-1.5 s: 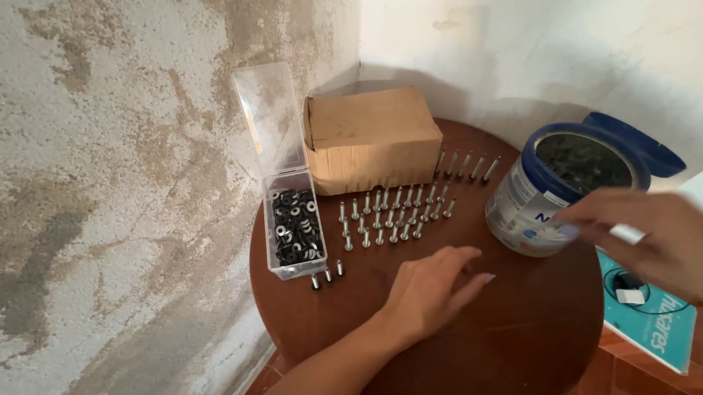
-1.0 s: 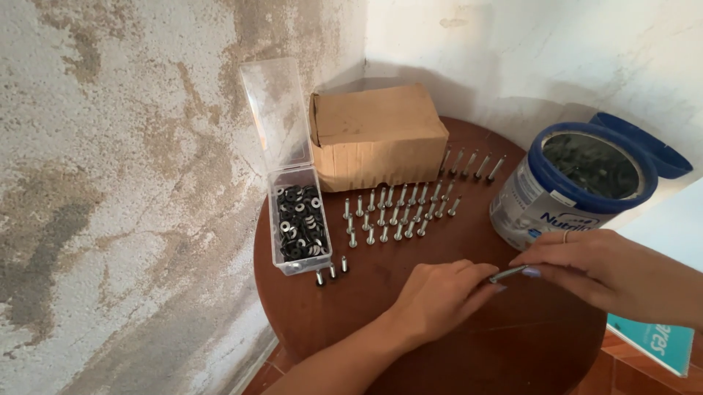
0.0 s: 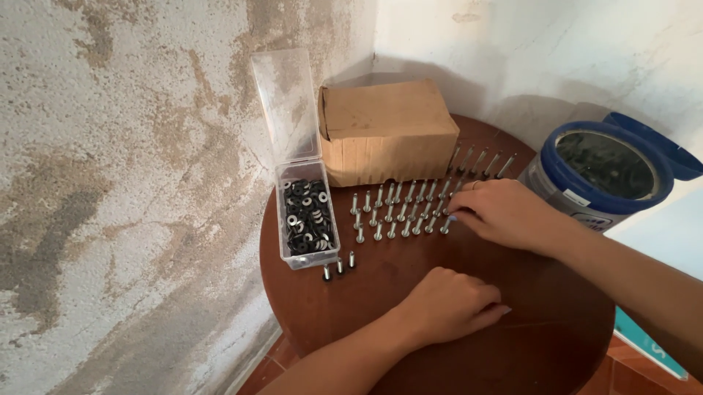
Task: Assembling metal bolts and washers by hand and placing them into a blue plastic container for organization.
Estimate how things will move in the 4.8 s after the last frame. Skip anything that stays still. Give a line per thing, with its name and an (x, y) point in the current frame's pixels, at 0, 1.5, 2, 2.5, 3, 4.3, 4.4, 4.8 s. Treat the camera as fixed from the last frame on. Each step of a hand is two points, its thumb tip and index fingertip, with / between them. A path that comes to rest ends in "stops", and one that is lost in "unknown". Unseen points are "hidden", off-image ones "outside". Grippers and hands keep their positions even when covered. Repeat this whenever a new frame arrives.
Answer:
silver bolt: hidden hidden hidden hidden hidden (544, 162) (520, 183) (477, 221)
left hand: (504, 307)/(479, 311) (501, 307)/(482, 310) (501, 309)/(477, 312) (500, 307)/(473, 311) (501, 307)/(476, 311) (492, 270)/(486, 260) (487, 257)/(479, 235) (470, 239)/(472, 219)
right hand: (456, 215)/(453, 215) (564, 184)/(549, 192) (562, 191)/(548, 199) (562, 193)/(551, 201) (577, 192)/(567, 200) (578, 157)/(560, 143) (554, 175)/(533, 172) (505, 212)/(480, 210)

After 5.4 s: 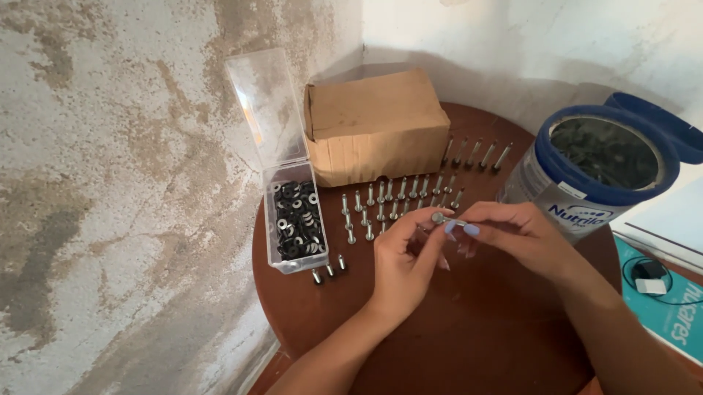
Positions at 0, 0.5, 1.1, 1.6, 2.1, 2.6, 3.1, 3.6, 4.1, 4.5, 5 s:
silver bolt: (450, 222) (472, 207) (453, 214) stops
left hand: (448, 224)/(448, 211) (457, 237)/(439, 199) (500, 307)/(467, 309) (500, 308)/(467, 309) (498, 306)/(467, 308) (498, 308)/(465, 309) (499, 311)/(466, 312) (499, 307)/(466, 308) (495, 292)/(466, 294) (460, 238)/(447, 205) (447, 223)/(442, 202)
right hand: (472, 228)/(452, 233) (497, 201)/(485, 201) (468, 212)/(460, 207) (459, 213)/(455, 206) (471, 215)/(469, 197) (596, 133)/(605, 131) (560, 171)/(555, 168) (565, 162)/(556, 168) (592, 120)/(587, 103) (479, 195)/(476, 180) (467, 212)/(473, 201)

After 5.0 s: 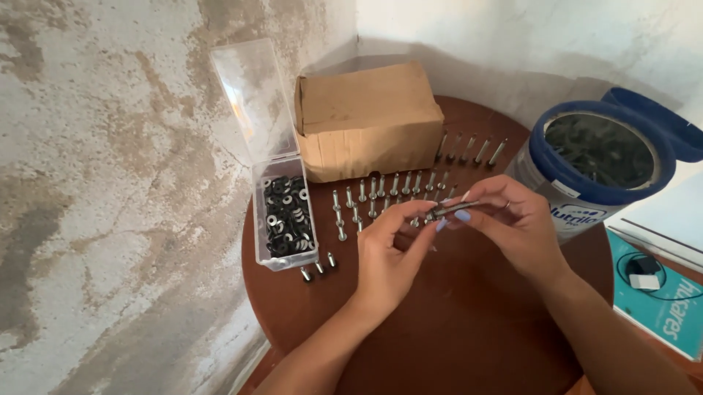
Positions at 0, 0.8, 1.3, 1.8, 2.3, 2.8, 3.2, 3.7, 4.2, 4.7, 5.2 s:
bolt with black washer: (453, 207) (439, 222) (340, 270) (282, 280) (289, 275) (285, 288) stops
left hand: (438, 224)/(434, 203) (447, 249)/(426, 241) (420, 240)/(416, 227) (425, 242)/(420, 234) (372, 274)/(369, 271) (432, 259)/(422, 261) (459, 276)/(439, 276) (460, 282)/(446, 282) (458, 284)/(441, 288) stops
right hand: (460, 213)/(466, 202) (446, 221)/(438, 199) (353, 266)/(342, 257) (281, 274)/(283, 276) (288, 266)/(292, 271) (302, 279)/(295, 273) (460, 190)/(455, 179) (571, 180)/(556, 183) (551, 190)/(544, 191) (547, 182)/(542, 180) (545, 185)/(540, 187)

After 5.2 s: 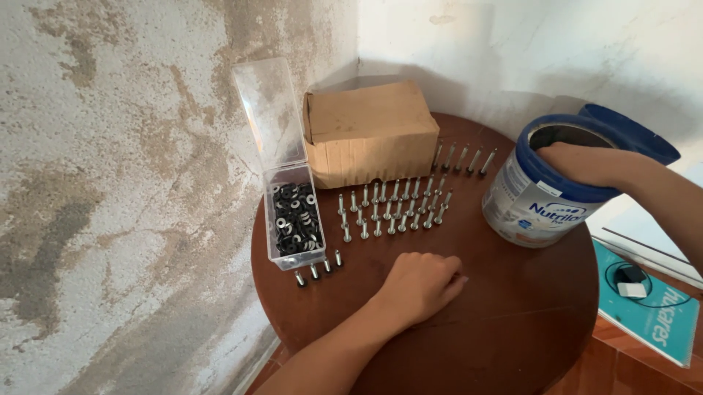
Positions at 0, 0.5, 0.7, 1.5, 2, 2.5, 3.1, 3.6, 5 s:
silver bolt: hidden hidden (563, 155) (456, 218) (459, 221) (477, 204) (454, 214) stops
left hand: (457, 277)/(448, 280) (461, 279)/(445, 281) (460, 277)/(446, 281) (448, 232)/(450, 218) (446, 231)/(449, 218) (452, 261)/(438, 258) (456, 274)/(442, 271) (455, 274)/(442, 273) (458, 276)/(437, 279)
right hand: (535, 186)/(531, 188) (546, 174)/(529, 178) (578, 142)/(570, 146) (481, 215)/(477, 213) (462, 234)/(456, 217) (474, 212)/(475, 201) (459, 218)/(460, 208) (457, 218)/(462, 208) (543, 164)/(534, 168)

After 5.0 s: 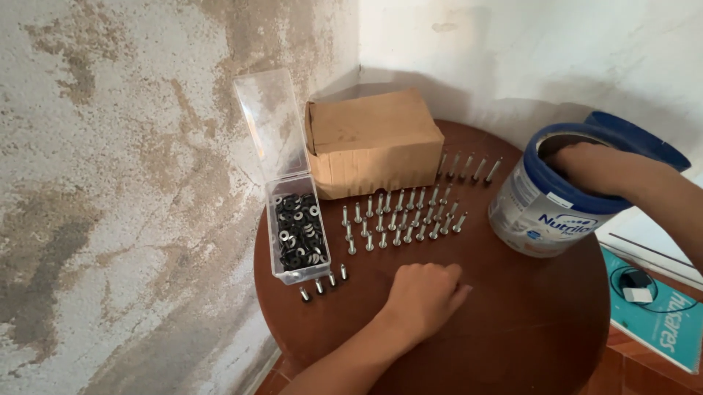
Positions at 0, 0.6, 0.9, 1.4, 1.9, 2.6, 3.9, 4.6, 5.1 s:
silver bolt: hidden hidden hidden (508, 233) (489, 246) (379, 249) (355, 259) stops
left hand: (466, 288)/(444, 291) (467, 285)/(446, 289) (472, 282)/(453, 287) (483, 268)/(468, 240) (471, 258)/(470, 246) (493, 317)/(484, 300) (493, 321)/(468, 315) stops
right hand: (551, 172)/(540, 176) (548, 162)/(538, 171) (581, 157)/(564, 160) (539, 241)/(533, 228) (508, 250)/(509, 233) (391, 245)/(380, 243) (439, 184)/(428, 179) (546, 213)/(538, 210) (545, 200)/(535, 203)

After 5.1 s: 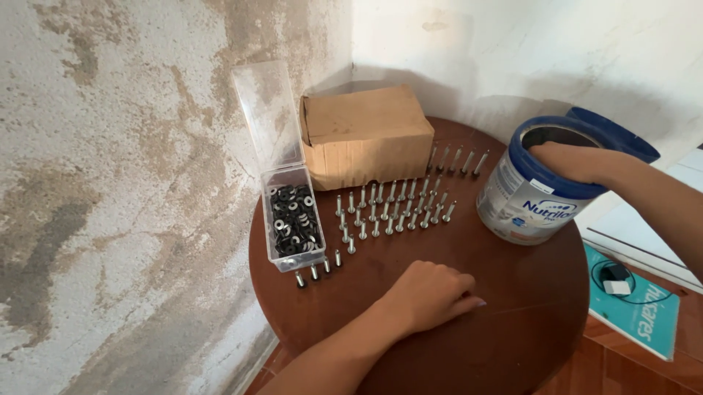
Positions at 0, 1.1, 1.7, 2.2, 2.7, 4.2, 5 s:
long bolt with black washer: hidden (478, 234) (459, 233) (462, 258) (468, 148) (431, 135) hidden
left hand: (481, 302)/(456, 298) (464, 247)/(461, 240) (458, 242)/(459, 239) (467, 265)/(453, 263) (464, 270)/(449, 240) (458, 275)/(450, 259) (455, 273)/(447, 257)
right hand: (532, 188)/(522, 192) (510, 236)/(499, 218) (467, 275)/(453, 267) (480, 265)/(464, 261) (481, 137)/(478, 141) (439, 134)/(441, 139) (444, 131)/(438, 129)

